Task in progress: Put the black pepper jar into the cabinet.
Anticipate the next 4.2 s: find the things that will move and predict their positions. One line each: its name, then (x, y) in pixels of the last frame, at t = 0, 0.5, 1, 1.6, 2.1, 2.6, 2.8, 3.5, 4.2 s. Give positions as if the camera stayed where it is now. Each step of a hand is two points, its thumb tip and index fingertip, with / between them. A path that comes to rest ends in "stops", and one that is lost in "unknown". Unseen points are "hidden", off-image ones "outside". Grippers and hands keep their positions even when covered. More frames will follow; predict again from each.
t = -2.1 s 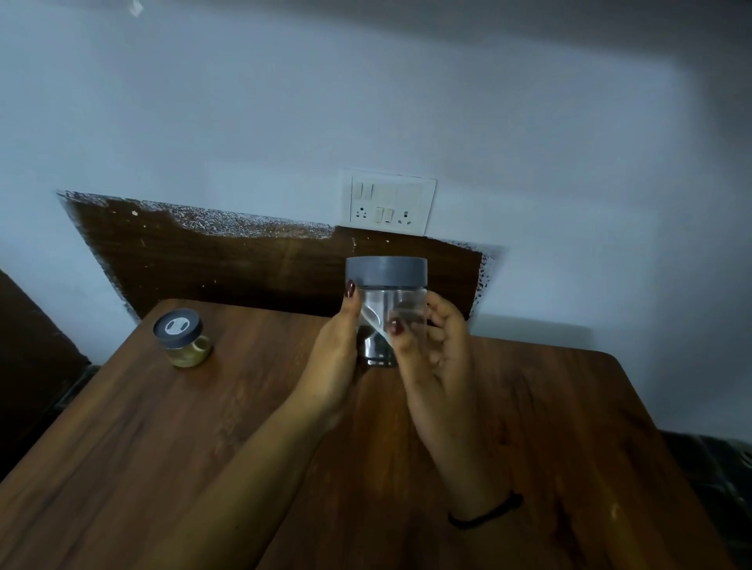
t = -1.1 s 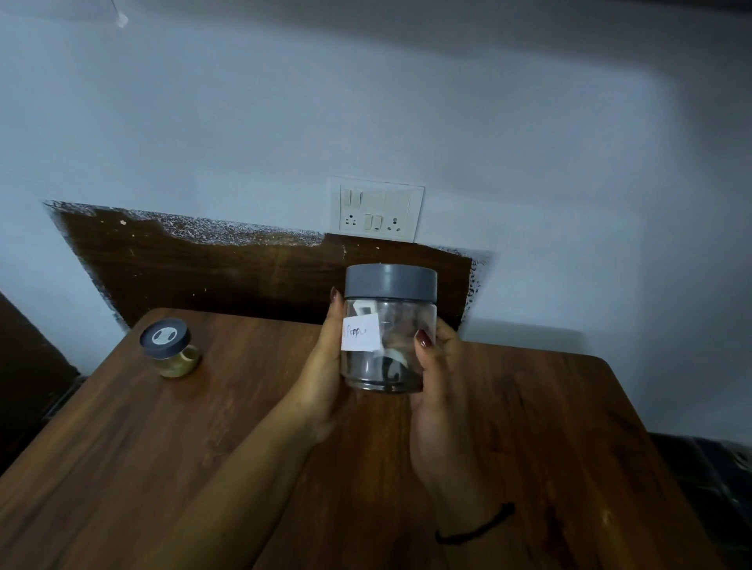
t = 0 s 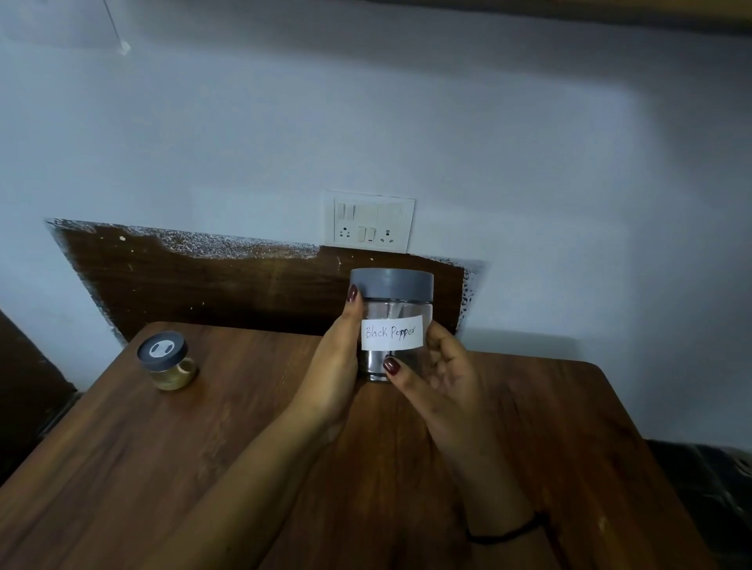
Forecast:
black pepper jar with grey lid: (391, 324) (465, 283) (576, 205) (724, 57) outside outside outside outside outside
left hand: (358, 294)/(400, 297) (446, 277)/(434, 272) (524, 263)/(499, 208) (604, 150)/(564, 90) outside outside outside outside outside
right hand: (384, 367)/(408, 319) (446, 327)/(480, 286) (546, 272)/(569, 219) (675, 143)/(682, 78) outside outside outside outside outside

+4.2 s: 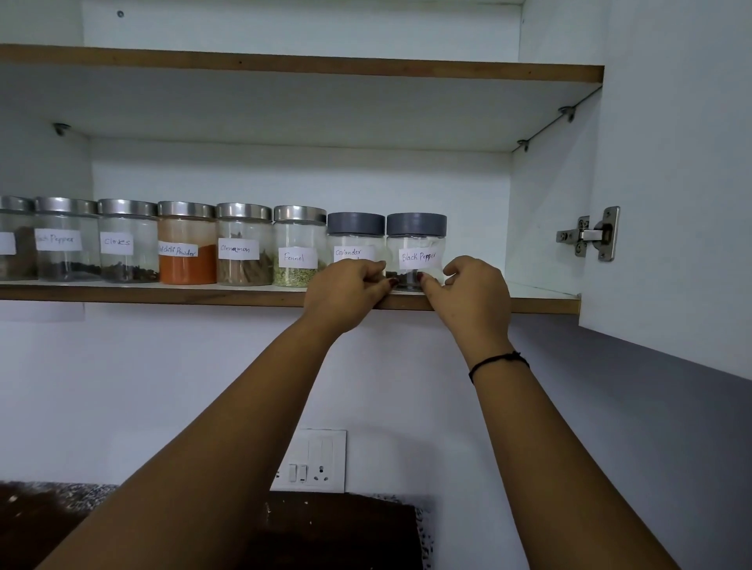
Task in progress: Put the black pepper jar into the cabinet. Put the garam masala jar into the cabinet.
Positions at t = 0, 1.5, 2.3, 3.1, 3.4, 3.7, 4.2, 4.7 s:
black pepper jar with grey lid: (416, 251) (402, 253) (286, 282) hidden hidden hidden hidden hidden
left hand: (390, 274)/(385, 260) (367, 277)/(377, 277) (41, 384)/(64, 398) outside outside outside outside outside
right hand: (424, 270)/(448, 270) (433, 257)/(430, 274) (94, 383)/(94, 407) outside outside outside outside outside

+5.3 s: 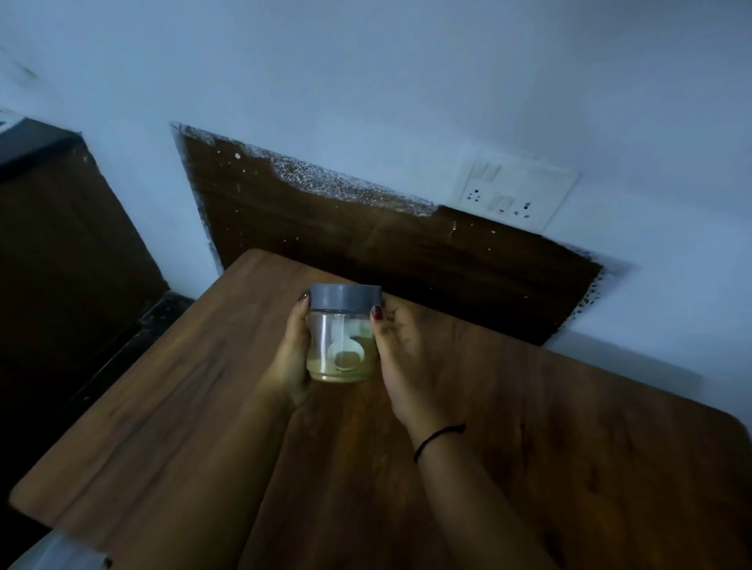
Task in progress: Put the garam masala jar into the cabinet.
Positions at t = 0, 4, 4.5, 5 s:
garam masala jar with grey lid: (343, 333) hidden outside outside

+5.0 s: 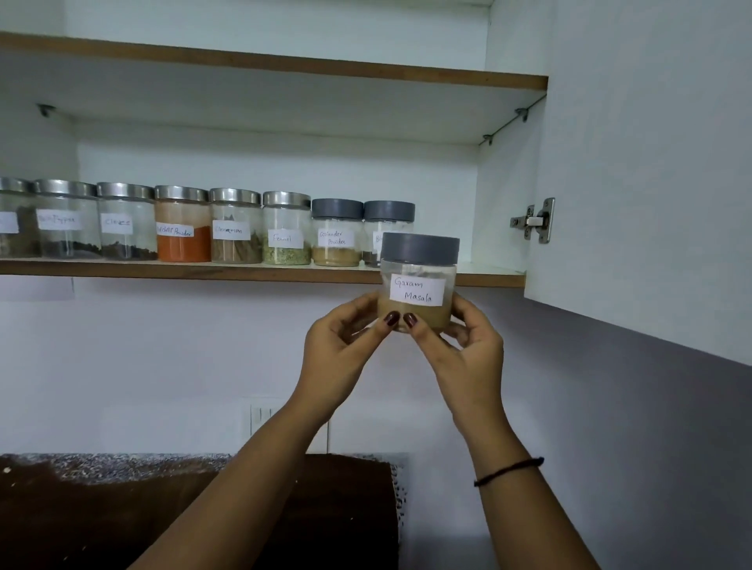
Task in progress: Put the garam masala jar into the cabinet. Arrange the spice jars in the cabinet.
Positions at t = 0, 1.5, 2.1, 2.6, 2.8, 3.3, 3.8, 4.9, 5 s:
garam masala jar with grey lid: (417, 283) (444, 239) stops
left hand: (391, 317)/(385, 292) (419, 260)/(412, 265) (410, 253)/(413, 257) (406, 252)/(409, 259) (405, 252)/(409, 260) (403, 254)/(408, 263) (407, 267)/(414, 259) (13, 194)/(34, 185) outside
right hand: (410, 321)/(438, 288) (444, 266)/(471, 257) (441, 260)/(469, 261) (441, 257)/(464, 264) (440, 256)/(462, 267) (438, 255)/(470, 263) (427, 259)/(443, 240) (52, 199)/(62, 199) (12, 196)/(22, 198)

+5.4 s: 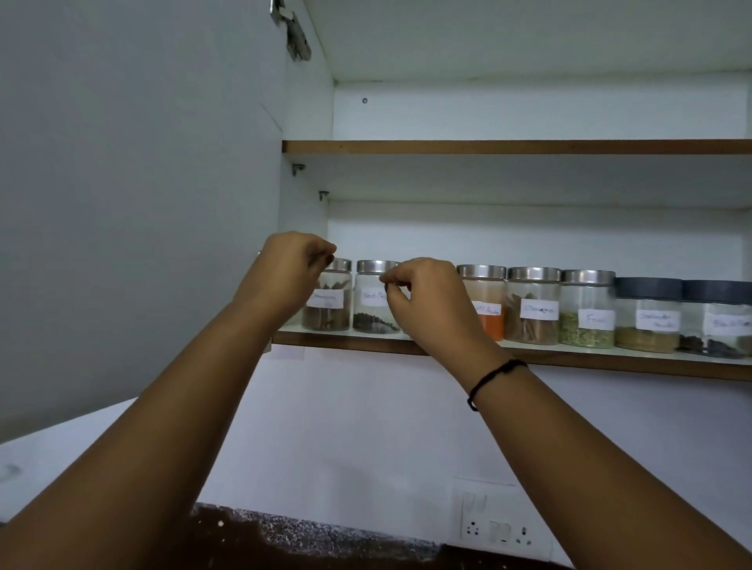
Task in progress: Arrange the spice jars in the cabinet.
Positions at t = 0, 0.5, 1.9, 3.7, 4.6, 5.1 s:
cinnamon jar with steel lid: (328, 296) (327, 296) (331, 295) (336, 296) (344, 286) (344, 286)
left hand: (324, 253)/(331, 244) (310, 263)/(319, 253) (334, 262)/(334, 256) (345, 256)/(335, 258) (362, 252)/(366, 254) (441, 261)/(443, 258)
right hand: (394, 278)/(380, 273) (392, 272)/(384, 280) (376, 260)/(370, 258) (372, 271)/(371, 277) (365, 253)/(369, 258) (488, 250)/(484, 256)

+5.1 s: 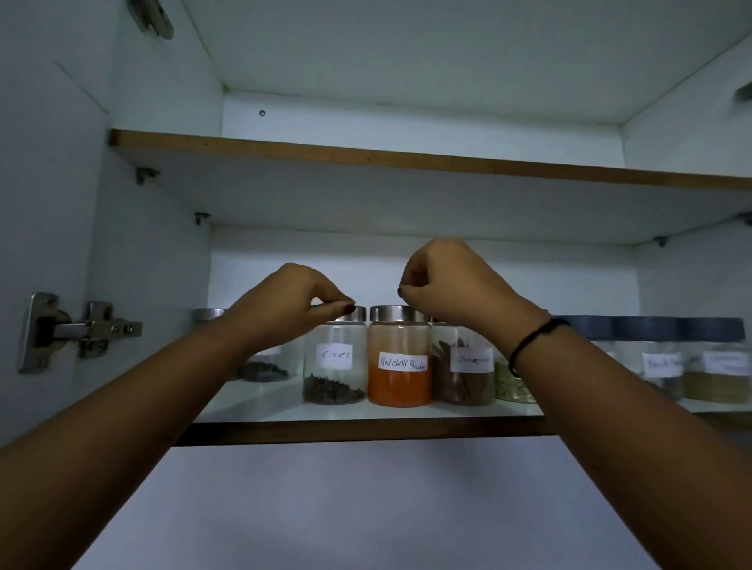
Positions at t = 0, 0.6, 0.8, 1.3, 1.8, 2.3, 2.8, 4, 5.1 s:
cloves jar with steel lid: (335, 355) (337, 354) (335, 354) (329, 349) (325, 348) (319, 347) stops
red chilli powder jar with steel lid: (398, 356) (398, 355) (393, 353) (381, 350) (371, 347) (364, 346) (369, 347) (362, 345) (406, 362)
left hand: (350, 301)/(353, 297) (346, 307)/(349, 303) (344, 307)/(347, 303) (334, 307)/(337, 304) (327, 307)/(331, 308) (321, 307)/(325, 308) (316, 308)/(322, 310) (316, 295)/(318, 263) (467, 309)/(470, 299)
right hand: (406, 285)/(403, 293) (407, 301)/(397, 303) (404, 300)/(393, 304) (390, 306)/(379, 305) (378, 312)/(370, 307) (364, 319)/(356, 311) (355, 317)/(373, 307) (342, 325)/(382, 286) (519, 309)/(504, 310)

